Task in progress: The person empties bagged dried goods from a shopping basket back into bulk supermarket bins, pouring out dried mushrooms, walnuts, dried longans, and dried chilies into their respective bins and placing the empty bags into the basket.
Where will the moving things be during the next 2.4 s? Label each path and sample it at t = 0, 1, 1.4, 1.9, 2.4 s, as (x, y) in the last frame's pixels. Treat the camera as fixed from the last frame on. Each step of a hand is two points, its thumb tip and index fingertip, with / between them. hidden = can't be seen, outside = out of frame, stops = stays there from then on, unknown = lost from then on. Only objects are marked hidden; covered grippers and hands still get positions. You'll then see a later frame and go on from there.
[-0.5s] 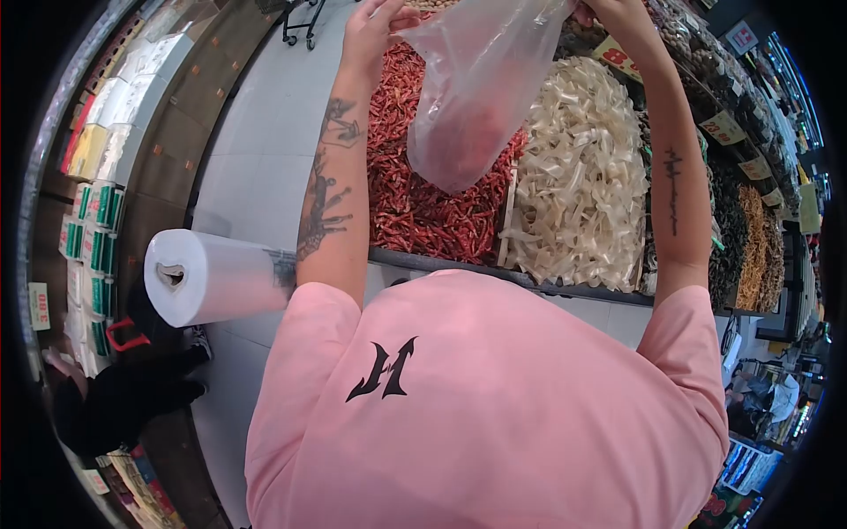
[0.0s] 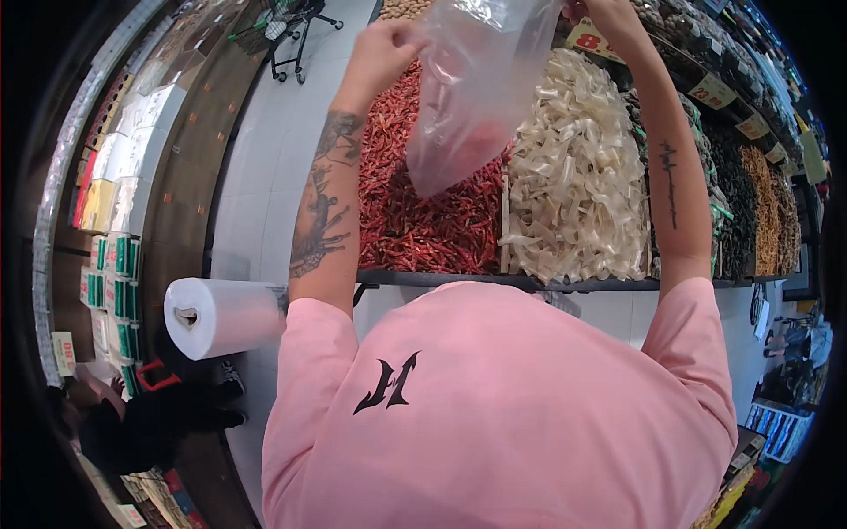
clear plastic bag: (476, 86) (471, 89) (533, 149) (559, 260) (573, 374)
left hand: (428, 48)/(414, 45) outside (596, 190)/(587, 129) (539, 253)/(546, 238) (527, 296)/(536, 301)
right hand: outside (581, 10)/outside (639, 162)/(639, 149) (544, 279)/(566, 246) (588, 381)/(598, 366)

